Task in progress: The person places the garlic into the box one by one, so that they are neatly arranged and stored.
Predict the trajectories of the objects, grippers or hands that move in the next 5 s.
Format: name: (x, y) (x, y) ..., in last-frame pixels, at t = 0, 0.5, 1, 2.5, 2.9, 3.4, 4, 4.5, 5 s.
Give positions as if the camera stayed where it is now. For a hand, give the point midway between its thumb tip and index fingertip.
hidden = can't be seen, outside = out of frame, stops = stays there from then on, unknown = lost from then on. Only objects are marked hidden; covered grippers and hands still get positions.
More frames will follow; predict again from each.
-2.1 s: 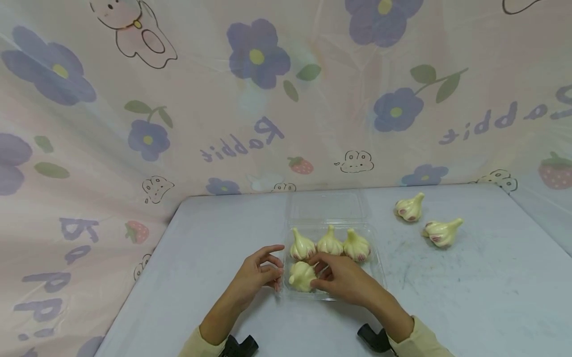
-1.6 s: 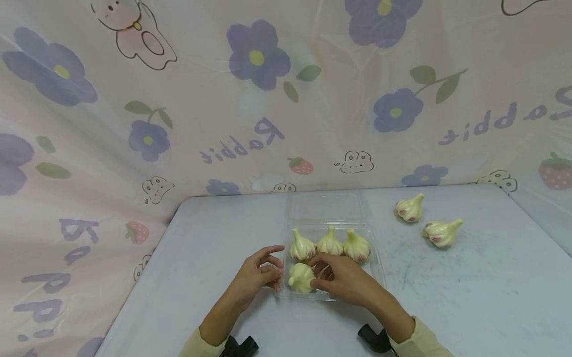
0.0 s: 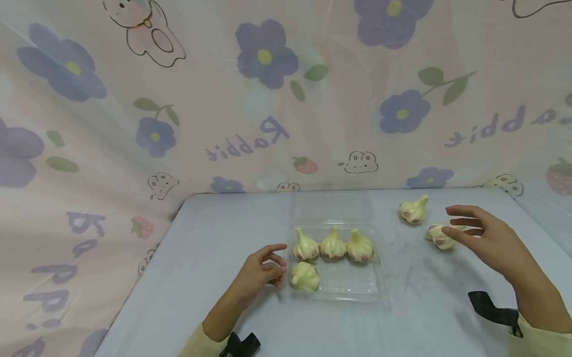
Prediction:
garlic bulb: (442, 236) (442, 236) (442, 236) (430, 242) (431, 241) (426, 241) (422, 240) (421, 237) (424, 233)
right hand: (451, 220) (472, 221) (466, 224) (440, 238) (438, 240) (429, 243) (425, 241) (426, 240) (429, 235)

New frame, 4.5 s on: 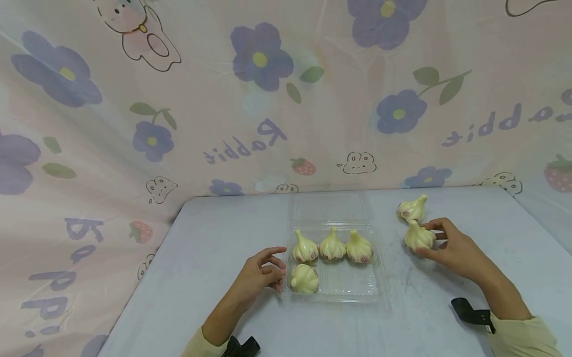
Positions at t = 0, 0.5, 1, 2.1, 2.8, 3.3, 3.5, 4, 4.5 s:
garlic bulb: (419, 237) (422, 233) (426, 227) (423, 224) (411, 228) (393, 235) (389, 237) (380, 241) (368, 247)
right hand: (425, 240) (428, 234) (432, 229) (431, 227) (417, 228) (397, 235) (392, 237) (383, 241) (372, 249)

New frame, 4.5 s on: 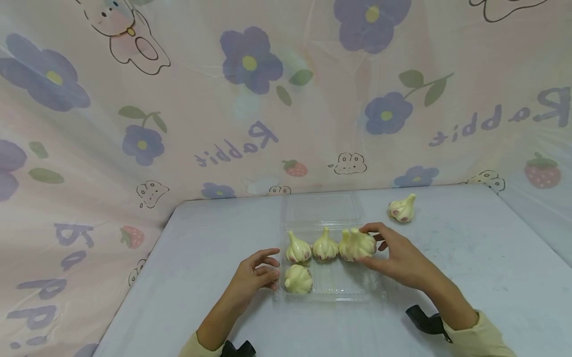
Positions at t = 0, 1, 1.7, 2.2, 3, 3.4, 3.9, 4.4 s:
garlic bulb: (359, 246) (336, 264) (332, 269) (329, 274) stops
right hand: (363, 247) (338, 267) (334, 272) stops

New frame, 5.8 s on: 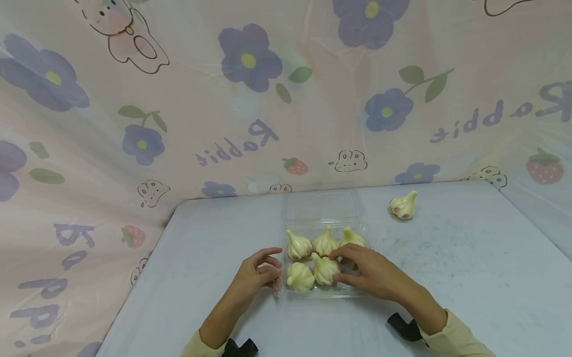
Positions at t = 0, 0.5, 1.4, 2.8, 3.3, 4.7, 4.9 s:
garlic bulb: (403, 206) (403, 206) (403, 206) (400, 212) (397, 215) (393, 222) (391, 222)
right hand: (335, 271) (336, 270) (400, 217) (414, 206) (402, 219) (396, 225) (397, 224)

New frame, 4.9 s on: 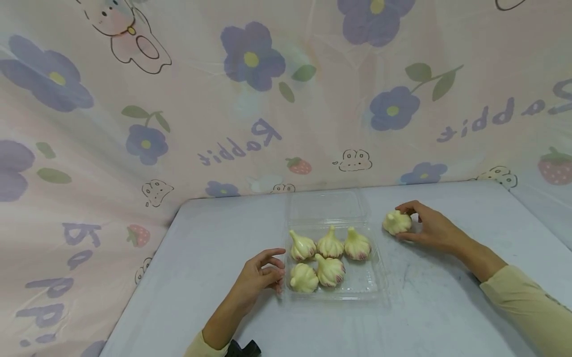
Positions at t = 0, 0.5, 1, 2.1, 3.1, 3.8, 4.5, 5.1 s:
garlic bulb: (397, 223) (395, 225) (395, 227) (402, 227) (406, 232) (417, 226) (419, 222) (414, 224)
right hand: (403, 225) (400, 227) (402, 228) (408, 230) (413, 235) (424, 230) (427, 225) (422, 227)

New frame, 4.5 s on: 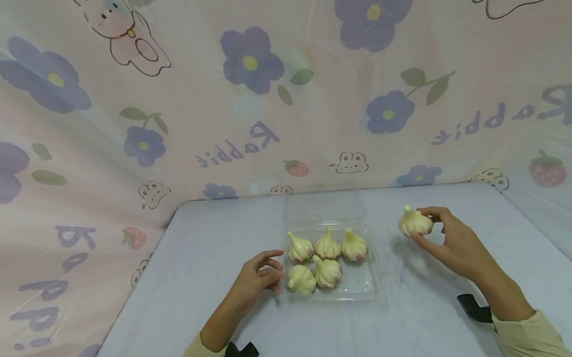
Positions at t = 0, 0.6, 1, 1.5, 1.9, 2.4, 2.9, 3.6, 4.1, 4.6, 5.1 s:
garlic bulb: (415, 223) (410, 225) (406, 229) (393, 236) (385, 244) (379, 249) (374, 253) (365, 264) (360, 271) stops
right hand: (422, 226) (417, 228) (412, 232) (400, 239) (389, 246) (385, 251) (380, 255) (368, 265) (363, 273) stops

